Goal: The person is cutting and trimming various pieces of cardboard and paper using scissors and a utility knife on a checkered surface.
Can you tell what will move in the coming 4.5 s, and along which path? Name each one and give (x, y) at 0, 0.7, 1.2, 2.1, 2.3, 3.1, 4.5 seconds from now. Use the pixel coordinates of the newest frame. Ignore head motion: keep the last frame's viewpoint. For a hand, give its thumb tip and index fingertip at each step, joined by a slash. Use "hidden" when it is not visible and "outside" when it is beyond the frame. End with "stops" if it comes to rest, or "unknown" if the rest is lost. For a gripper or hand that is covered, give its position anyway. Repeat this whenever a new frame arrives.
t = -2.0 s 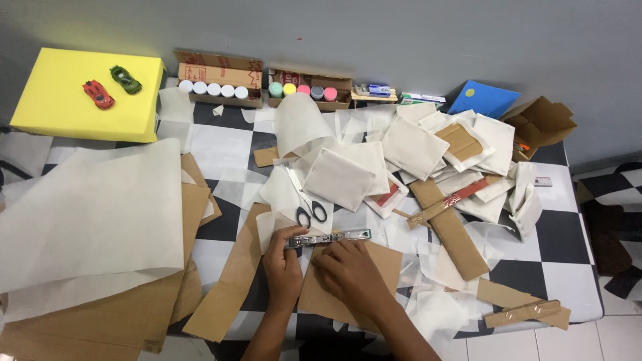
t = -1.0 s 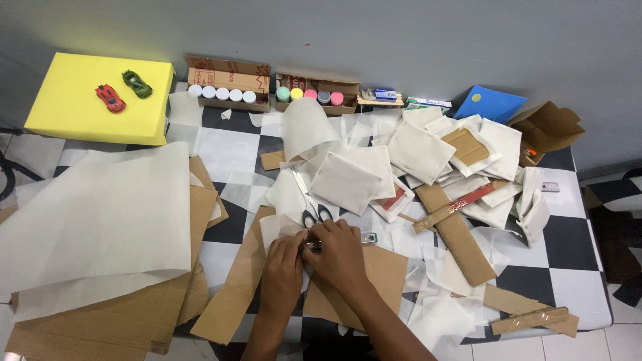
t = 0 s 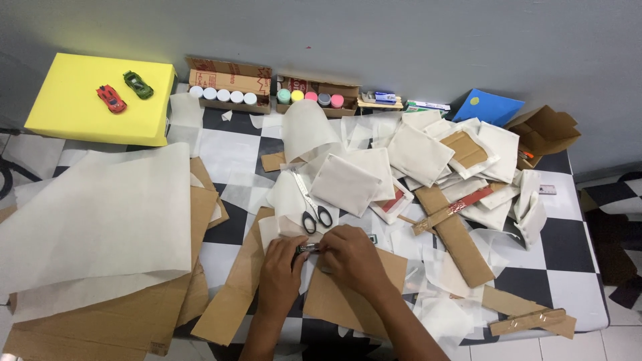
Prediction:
small green metal stapler: (315, 247) (323, 246) (335, 243) (313, 248) (316, 247) (316, 246) (333, 243)
right hand: (329, 253)/(324, 251) (333, 247)/(333, 243) (324, 271)/(334, 267) (326, 240)/(333, 247) (325, 246)/(328, 241) (325, 248)/(327, 241) (308, 275)/(307, 252)

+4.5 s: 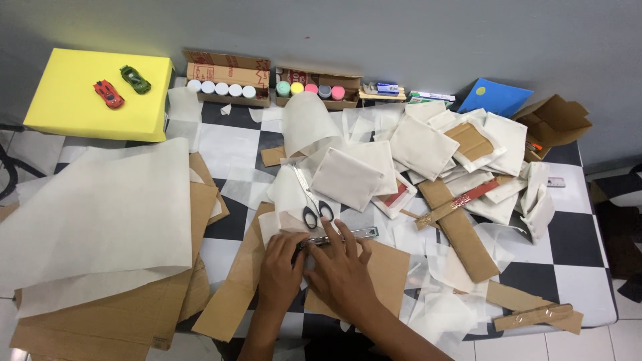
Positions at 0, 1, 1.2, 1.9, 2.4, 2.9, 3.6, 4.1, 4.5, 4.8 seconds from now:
small green metal stapler: (335, 238) (336, 237) (336, 238) (337, 237) (307, 243) (401, 203) (391, 213) (360, 240) (377, 233) (401, 233)
white paper-wrapped cardboard panel with red and brown back: (346, 179) (346, 179) (346, 179) (346, 179) (346, 179) (346, 179) (346, 179) (346, 179) (362, 187) (360, 199)
left hand: (304, 246)/(308, 234) (309, 247)/(308, 234) (309, 247)/(308, 235) (308, 248)/(308, 235) (306, 249)/(302, 226) (309, 246)/(299, 224) (307, 247)/(303, 231) (328, 199)/(318, 173) (345, 189)/(335, 170) (339, 202)/(333, 190)
right hand: (310, 270)/(309, 246) (312, 272)/(323, 239) (313, 271)/(324, 236) (356, 241)/(360, 228) (319, 246)/(315, 234) (387, 203)/(382, 205) (375, 219)/(381, 210) (355, 242)/(356, 238) (364, 234)/(371, 228) (374, 224)/(378, 221)

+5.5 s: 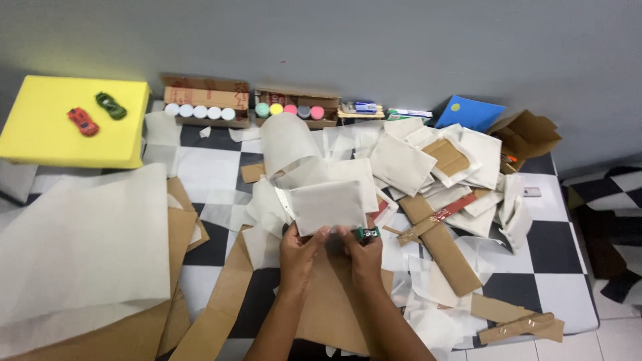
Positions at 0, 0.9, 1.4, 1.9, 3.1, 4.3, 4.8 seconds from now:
small green metal stapler: (367, 234) (338, 236) (340, 237) (337, 237) (339, 241) (338, 236) (376, 238)
white paper-wrapped cardboard panel with red and brown back: (327, 208) (322, 211) (326, 215) (330, 212) (332, 223) (325, 215) (335, 216)
left hand: (331, 225)/(318, 219) (328, 231)/(310, 220) (330, 234)/(315, 224) (325, 231)/(315, 225) (344, 241)/(323, 223) (321, 231)/(315, 222) (332, 235)/(322, 224)
right hand: (336, 227)/(349, 220) (336, 241)/(339, 229) (336, 239)/(339, 232) (333, 242)/(337, 234) (336, 242)/(340, 242) (336, 241)/(339, 234) (355, 230)/(363, 225)

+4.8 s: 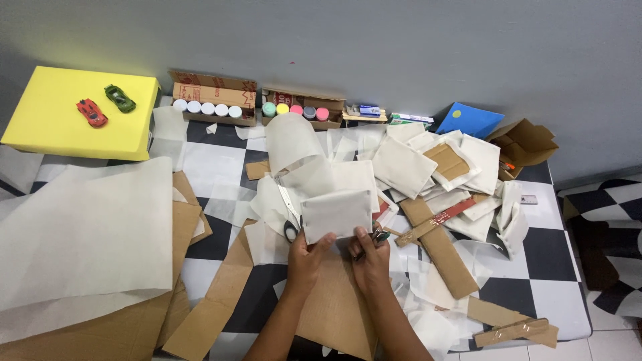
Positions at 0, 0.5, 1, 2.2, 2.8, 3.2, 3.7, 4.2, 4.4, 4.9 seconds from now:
small green metal stapler: (377, 238) (398, 234) (382, 230) (369, 234) (352, 232) (342, 235) (338, 236) stops
white paper-wrapped cardboard panel with red and brown back: (337, 216) (326, 214) (338, 228) (329, 208) (321, 208) (329, 213) (333, 212) stops
left hand: (335, 232)/(325, 222) (321, 235)/(314, 221) (331, 241)/(328, 229) (329, 232)/(320, 225) (326, 230)/(314, 224) (333, 234)/(322, 228) (328, 232)/(318, 227) stops
right hand: (357, 229)/(365, 225) (380, 227)/(374, 222) (358, 228)/(365, 216) (340, 225)/(350, 227) (344, 231)/(342, 227) (338, 238)/(331, 232) (340, 236)/(335, 237) stops

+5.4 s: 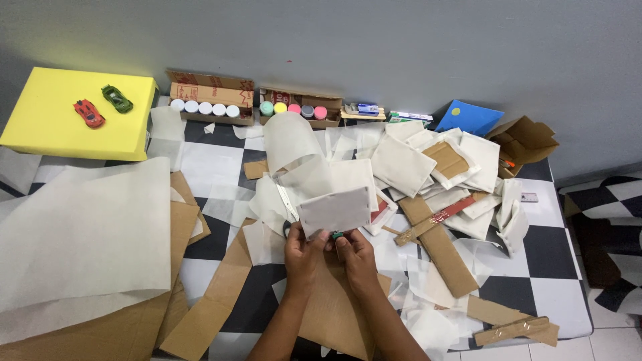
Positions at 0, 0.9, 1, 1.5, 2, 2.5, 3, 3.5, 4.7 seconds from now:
small green metal stapler: (337, 236) (337, 232) (338, 232) (339, 233) (344, 232) (360, 242) (365, 241) (361, 240) (338, 236)
white paper-wrapped cardboard panel with red and brown back: (334, 213) (334, 212) (335, 212) (335, 212) (324, 206) (326, 222) (348, 234) (323, 222) (330, 214)
left hand: (326, 232)/(313, 223) (344, 241)/(329, 231) (344, 241)/(330, 231) (328, 227)/(325, 228) (319, 221)/(315, 218) (326, 233)/(317, 222) (337, 240)/(333, 235) (322, 235)/(314, 224) (326, 231)/(318, 223)
right hand: (337, 234)/(333, 235) (340, 232)/(337, 238) (340, 230)/(337, 236) (342, 233)/(335, 236) (349, 232)/(335, 227) (336, 237)/(334, 235) (343, 234)/(345, 241) (342, 231)/(340, 233) (330, 239)/(335, 229)

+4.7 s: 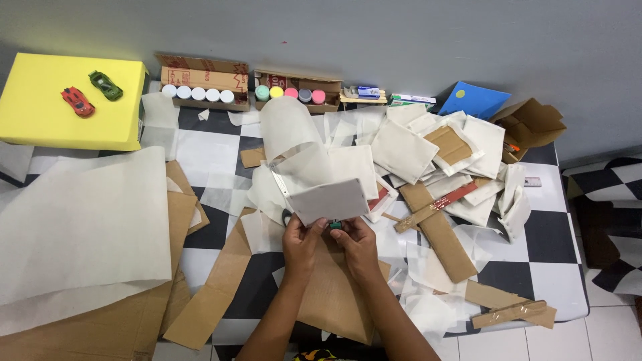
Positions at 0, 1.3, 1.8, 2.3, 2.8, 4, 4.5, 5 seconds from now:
small green metal stapler: (336, 225) (331, 226) (334, 225) (331, 225) (332, 222) (361, 224) (384, 226) (375, 250)
white paper-wrapped cardboard panel with red and brown back: (328, 203) (325, 203) (328, 204) (326, 208) (326, 204) (313, 204) (327, 206) (327, 241)
left hand: (324, 219)/(316, 211) (321, 218)/(316, 214) (328, 221)/(316, 210) (339, 232)/(318, 212) (326, 223)/(310, 206) (327, 225)/(307, 209) (322, 225)/(313, 213) (310, 230)/(301, 197)
right hand: (329, 227)/(333, 217) (329, 231)/(333, 222) (330, 229)/(334, 224) (330, 229)/(336, 228) (330, 228)/(335, 226) (350, 220)/(352, 213) (357, 221)/(361, 216) (368, 239)/(360, 241)

